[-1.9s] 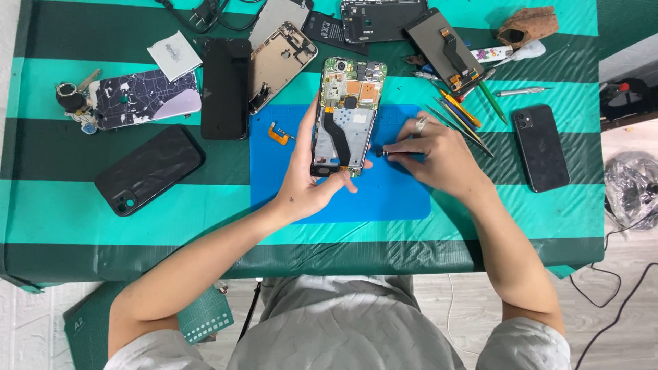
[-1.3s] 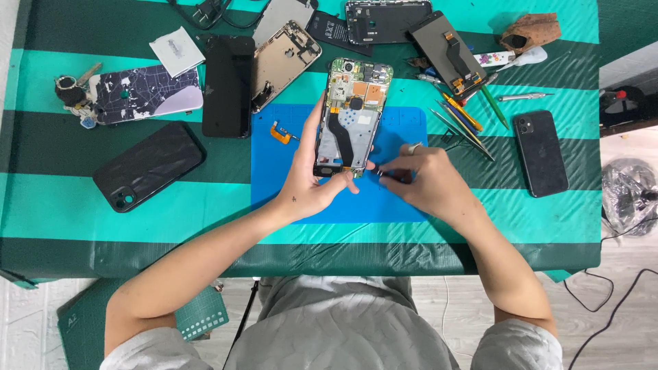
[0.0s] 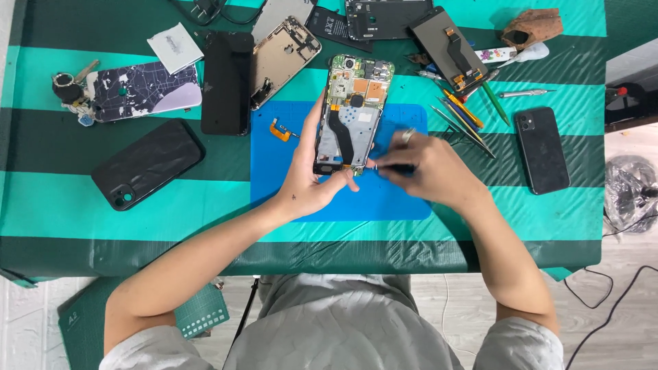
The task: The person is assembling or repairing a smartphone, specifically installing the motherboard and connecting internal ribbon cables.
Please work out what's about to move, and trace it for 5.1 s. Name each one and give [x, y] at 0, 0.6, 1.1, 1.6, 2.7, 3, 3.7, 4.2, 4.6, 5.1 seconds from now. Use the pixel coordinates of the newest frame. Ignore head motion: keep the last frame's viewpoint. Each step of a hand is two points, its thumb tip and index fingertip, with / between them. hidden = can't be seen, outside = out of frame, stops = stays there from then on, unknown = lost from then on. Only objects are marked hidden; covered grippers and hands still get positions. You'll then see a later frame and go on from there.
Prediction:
opened smartphone chassis with motherboard: [352, 114] [352, 113] [319, 94] [314, 91] [303, 82] [298, 81] [293, 79] [268, 67] [259, 63] [260, 63]
black precision screwdriver: [396, 169] [392, 176] [392, 151] [390, 148] [374, 163] [368, 174] [338, 179] [356, 160] [338, 166] [332, 158]
left hand: [349, 168]/[325, 87] [349, 169]/[327, 90] [337, 151]/[291, 79] [335, 149]/[284, 77] [327, 143]/[270, 76] [328, 141]/[265, 72] [325, 136]/[266, 73] [305, 126]/[239, 62] [299, 119]/[229, 56] [299, 121]/[231, 56]
right hand: [378, 172]/[376, 169] [379, 182]/[372, 178] [382, 152]/[376, 142] [384, 150]/[375, 139] [365, 169]/[354, 151] [356, 174]/[350, 168] [359, 176]/[361, 165] [358, 171]/[360, 158] [346, 177]/[343, 168] [342, 172]/[343, 159]

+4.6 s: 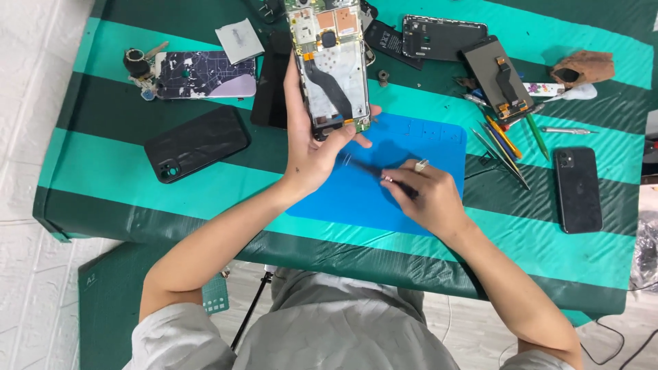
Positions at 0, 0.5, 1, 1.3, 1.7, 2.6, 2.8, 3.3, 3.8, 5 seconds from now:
opened smartphone chassis with motherboard: [331, 65] [332, 64] [334, 63] [335, 65] [337, 65] [340, 67] stops
black precision screwdriver: [376, 173] [372, 164] [369, 174] [389, 165] [393, 167] [389, 156] [389, 157] [389, 155] [390, 165] [399, 153]
left hand: [357, 122]/[305, 54] [358, 123]/[306, 54] [359, 125]/[307, 55] [359, 126]/[307, 56] [360, 126]/[310, 58] [364, 128]/[315, 60] stops
right hand: [383, 185]/[381, 175] [379, 180]/[382, 167] [377, 184]/[377, 173] [396, 177]/[395, 164] [406, 183]/[404, 174] [401, 174]/[400, 164] [402, 173]/[401, 163] [403, 171]/[403, 162] [400, 176]/[399, 169] [421, 167]/[419, 163]

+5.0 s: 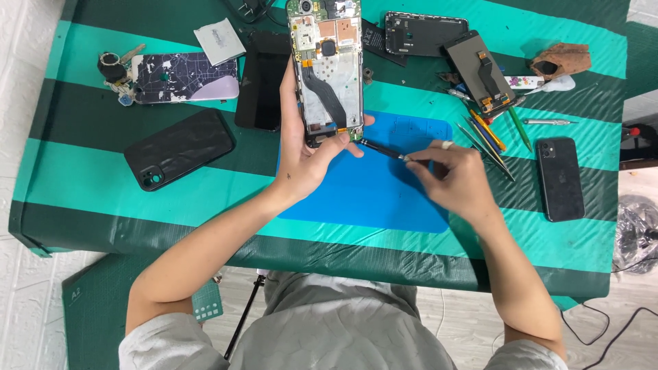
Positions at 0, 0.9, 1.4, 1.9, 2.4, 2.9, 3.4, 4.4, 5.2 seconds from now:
opened smartphone chassis with motherboard: [328, 69] [353, 83] [369, 95] [378, 105] [386, 118] [388, 122] [390, 132] [449, 119] [429, 128]
black precision screwdriver: [387, 151] [476, 177] [475, 177] [481, 188] [469, 181] [474, 181] [484, 180] stops
left hand: [351, 128]/[300, 59] [363, 140]/[330, 71] [372, 148]/[357, 105] [374, 161]/[368, 116] [368, 166]/[376, 128] [368, 162]/[378, 128] [373, 171]/[381, 120] [340, 146]/[362, 122] [312, 119]/[321, 116]
right hand: [409, 164]/[406, 160] [475, 120]/[471, 125] [462, 179]/[470, 178] [458, 171]/[464, 170] [446, 165]/[457, 160] [422, 159]/[423, 147] [401, 188]/[441, 123] [466, 132]/[471, 124] [445, 140]/[449, 132]

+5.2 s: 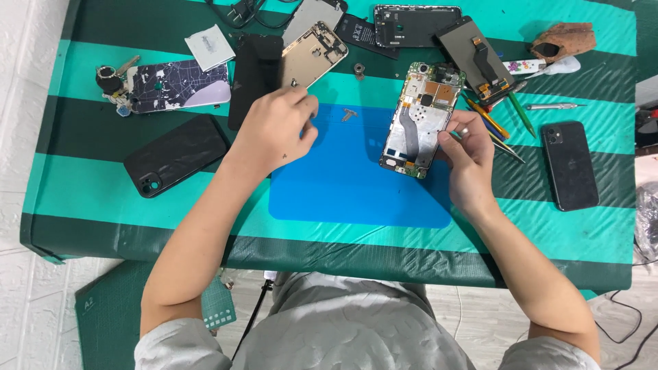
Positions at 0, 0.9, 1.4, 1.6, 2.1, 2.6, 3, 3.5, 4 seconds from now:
opened smartphone chassis with motherboard: [422, 119] [389, 138] [379, 147] [379, 147] [383, 149] [382, 163] [383, 166] [382, 172] [381, 171]
small orange flex cable: hidden [381, 155] [382, 157] [386, 162] [405, 159] [399, 161] [394, 161] [389, 174] [383, 175]
left hand: [302, 119]/[312, 115] [374, 146]/[377, 139] [374, 149]/[375, 144] [378, 155]/[381, 152] [373, 160]/[375, 143] [374, 163]/[373, 129] [376, 164]/[378, 135] [374, 159]/[380, 143] [374, 156]/[383, 144]
right hand: [441, 131]/[444, 123] [410, 156]/[412, 134] [415, 153]/[419, 134] [381, 173]/[395, 163] [404, 163]/[417, 145] [402, 173]/[410, 158] [397, 173]/[403, 171] [410, 195]/[393, 195] [415, 186]/[398, 185]

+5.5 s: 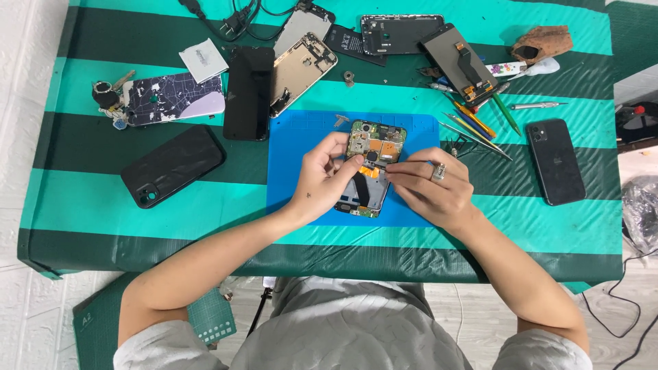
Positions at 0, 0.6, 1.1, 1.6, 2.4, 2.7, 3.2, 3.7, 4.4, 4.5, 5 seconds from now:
left hand: [359, 156]/[364, 143] [360, 163]/[364, 135] [353, 158]/[361, 132] [353, 157]/[362, 123] [356, 165]/[359, 124] [355, 165]/[358, 126] [358, 166]/[359, 124] [354, 166]/[357, 123] stops

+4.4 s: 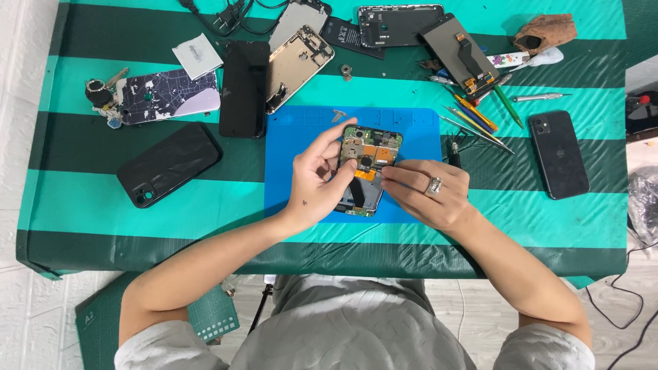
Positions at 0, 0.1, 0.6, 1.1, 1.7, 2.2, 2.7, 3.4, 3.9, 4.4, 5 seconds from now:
left hand: [351, 163]/[353, 120] [351, 162]/[353, 119] [351, 156]/[350, 116] [364, 170]/[350, 112] [371, 180]/[354, 113] [372, 180]/[354, 111] [369, 174]/[352, 109] [367, 174]/[352, 109] [365, 165]/[355, 115] [370, 178]/[352, 112] [369, 176]/[350, 111]
right hand: [389, 180]/[384, 186] [389, 182]/[384, 188] [390, 170]/[389, 171] [385, 163]/[386, 165] [388, 164]/[386, 167] [387, 161]/[381, 163] [385, 161]/[381, 162] [379, 166]/[400, 140] [378, 172]/[387, 161] [379, 166]/[388, 155] [380, 168]/[388, 152]

